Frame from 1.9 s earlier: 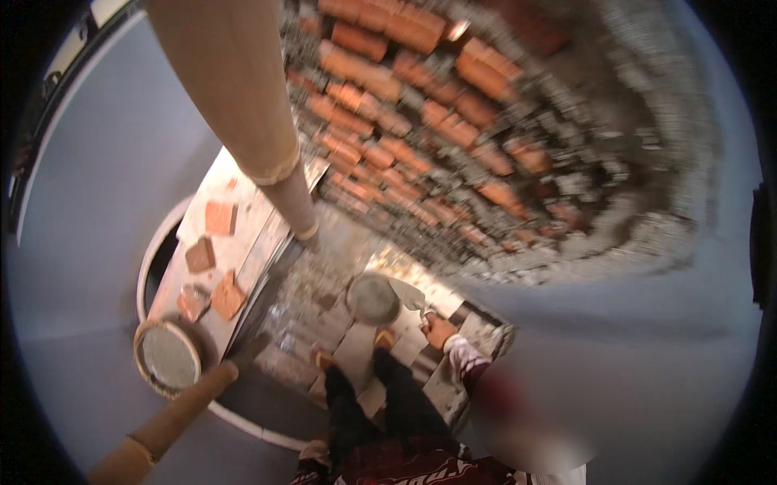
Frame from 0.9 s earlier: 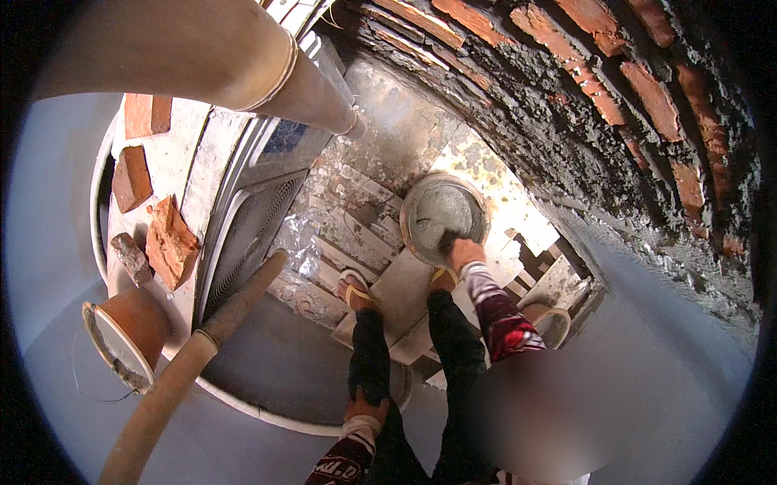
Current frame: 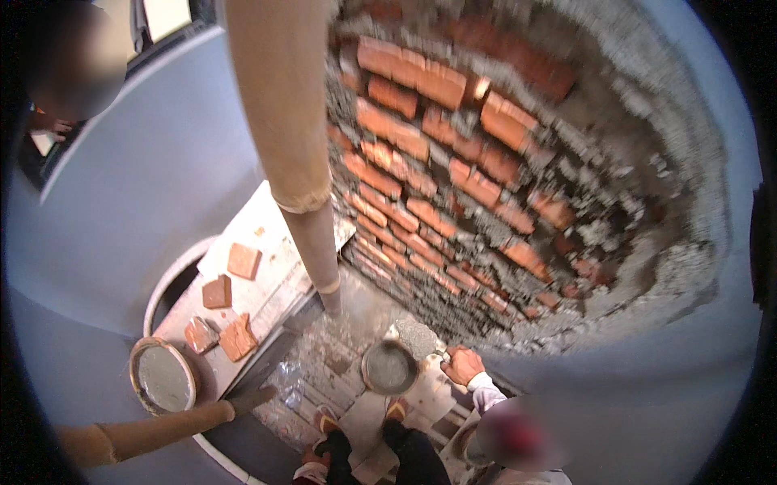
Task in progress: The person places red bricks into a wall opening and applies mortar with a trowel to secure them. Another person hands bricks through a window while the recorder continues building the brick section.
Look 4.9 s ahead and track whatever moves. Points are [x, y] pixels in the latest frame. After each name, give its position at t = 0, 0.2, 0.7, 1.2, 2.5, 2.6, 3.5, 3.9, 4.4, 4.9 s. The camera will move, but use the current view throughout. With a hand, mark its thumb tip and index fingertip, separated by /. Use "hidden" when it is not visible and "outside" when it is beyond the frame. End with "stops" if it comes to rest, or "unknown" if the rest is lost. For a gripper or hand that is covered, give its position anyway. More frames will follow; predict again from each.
metal masonry trowel: [424, 343] [436, 304] [492, 113] [507, 128] [501, 153] [524, 145] [499, 181] [432, 342] [399, 365] [386, 373]
left hand: [329, 456]/[311, 443] [320, 443]/[306, 437] [315, 468]/[307, 466] [282, 442]/[281, 445] [269, 432]/[269, 433] [274, 436]/[272, 435] [276, 433]/[274, 431] [294, 451]/[287, 448] outside outside
right hand: [444, 364]/[451, 358] [479, 329]/[484, 314] [527, 158]/[535, 167] [544, 166]/[559, 164] [534, 192]/[546, 189] [556, 193]/[569, 190] [537, 226]/[552, 222] [444, 367]/[457, 362] [402, 371]/[405, 374] [394, 390]/[400, 389]

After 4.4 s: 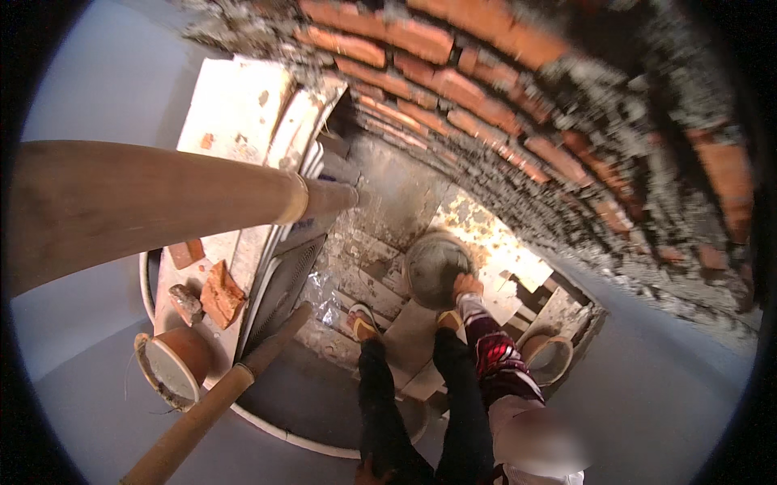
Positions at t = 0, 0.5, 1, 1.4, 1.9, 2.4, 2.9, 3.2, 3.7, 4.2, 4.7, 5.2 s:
metal masonry trowel: [452, 269] [435, 283] [484, 284] hidden hidden hidden hidden hidden hidden hidden hidden hidden
left hand: [391, 465]/[368, 450] [376, 464]/[359, 451] [327, 406]/[320, 402] [336, 402]/[330, 398] [328, 394]/[324, 391] [312, 380]/[311, 380] [321, 398]/[315, 391] [314, 384]/[317, 381] [336, 401]/[332, 396] [320, 396]/[319, 396] [308, 391]/[301, 388] [318, 374]/[317, 371]
right hand: [455, 279]/[459, 281] [446, 307]/[454, 303] [517, 333]/[526, 305] unknown

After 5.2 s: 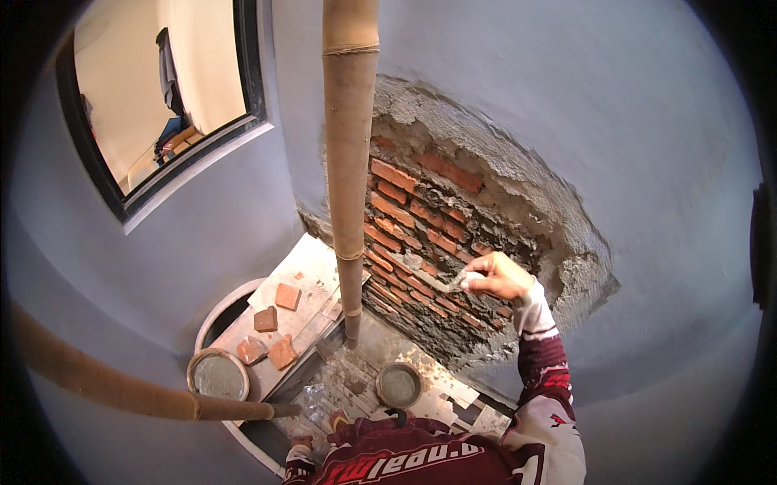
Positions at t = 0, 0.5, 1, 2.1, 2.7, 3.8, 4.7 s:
metal masonry trowel: [433, 280] [444, 227] [455, 232] [436, 251] [452, 224] [441, 229] [474, 238]
left hand: [310, 436]/[308, 436] [315, 455]/[311, 458] [308, 443]/[303, 446] [312, 445]/[305, 447] [306, 432]/[301, 432] [310, 448]/[309, 451] [303, 443]/[298, 441]
right hand: [465, 285]/[463, 281] [460, 252]/[466, 251] [468, 251]/[467, 262] [456, 268]/[463, 270] [471, 244]/[474, 245] [460, 249]/[462, 247] [460, 268]/[471, 270]

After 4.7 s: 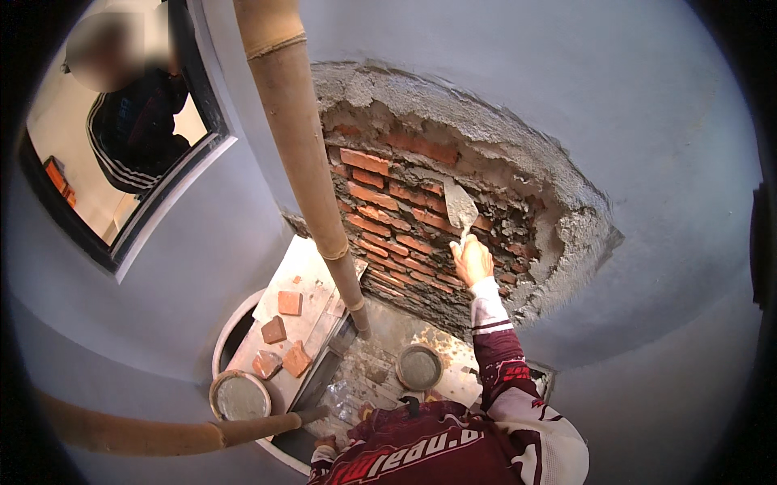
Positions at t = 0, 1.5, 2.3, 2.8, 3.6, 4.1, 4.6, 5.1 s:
metal masonry trowel: [463, 211] [430, 375] [420, 366] [422, 368] [437, 375] [391, 369] [377, 389] [375, 383]
round bucket of mortar: [418, 367] [418, 367] [418, 367] [425, 364] [405, 361] [368, 379] [358, 377] [349, 380]
left hand: [337, 444]/[332, 443] [411, 483]/outside [397, 438]/[385, 436] [404, 382]/[404, 382] [398, 380]/[390, 372] [343, 396]/[327, 381] [337, 388]/[323, 375] [335, 384]/[325, 370]
right hand: [454, 244]/[465, 245] [434, 379]/[437, 382] [424, 374]/[426, 376] [425, 376]/[427, 376] [443, 380]/[444, 375] [413, 374]/[417, 372] [397, 393]/[396, 385] [389, 385]/[401, 378]

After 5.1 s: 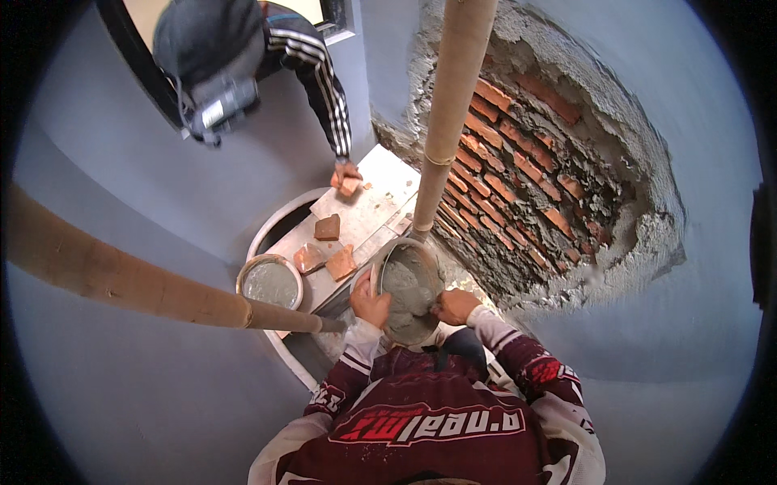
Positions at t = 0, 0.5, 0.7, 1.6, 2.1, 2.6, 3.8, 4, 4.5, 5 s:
metal masonry trowel: [421, 306] [435, 296] [458, 278] [511, 113] [512, 105] [499, 98] [451, 111] [458, 92] [465, 241] [414, 282]
round bucket of mortar: [402, 291] [417, 288] [431, 275] [410, 297] [388, 309] [377, 321] [375, 340] [375, 341] [382, 312] [415, 256]
left hand: [383, 292]/[378, 275] [391, 291]/[381, 271] [404, 284]/[392, 266] [389, 311]/[379, 301] [367, 326]/[357, 319] [358, 342]/[353, 343] [360, 361]/[348, 362] [358, 362]/[348, 362] [362, 331]/[351, 326] [384, 271]/[374, 253]
right hand: [435, 311]/[447, 309] [459, 312]/[459, 301] [485, 295]/[486, 287] [539, 141]/[542, 146] [525, 126]/[539, 127] [522, 118]/[526, 120] [449, 117]/[456, 112] [462, 101]/[470, 103] [487, 242]/[492, 241] [438, 282]/[439, 281]

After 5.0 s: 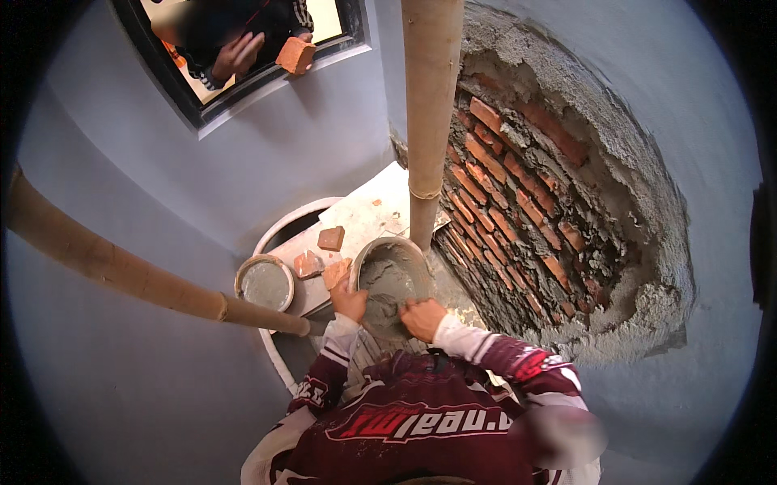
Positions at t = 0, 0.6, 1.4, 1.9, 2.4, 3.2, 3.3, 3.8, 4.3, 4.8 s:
metal masonry trowel: [390, 310] [412, 312] [421, 325] [449, 298] [473, 171] [462, 114] [463, 113] [458, 133] [461, 137] [407, 282]
round bucket of mortar: [392, 286] [404, 297] [404, 300] [414, 302] [379, 314] [334, 354] [333, 351] [337, 344] [342, 348] [384, 301]
left hand: [363, 294]/[357, 274] [377, 297]/[375, 277] [378, 304]/[373, 285] [386, 306]/[382, 288] [353, 324]/[350, 312] [310, 366]/[304, 365] [310, 367]/[304, 367] [318, 364]/[311, 362] [321, 360]/[315, 357] [357, 309]/[349, 292]
right hand: [413, 316]/[416, 314] [432, 328]/[434, 320] [438, 339]/[441, 327] [475, 319]/[481, 309] [489, 195]/[503, 193] [470, 123]/[481, 127] [468, 124]/[480, 130] [462, 142]/[475, 144] [475, 157]/[483, 167] [431, 308]/[434, 303]

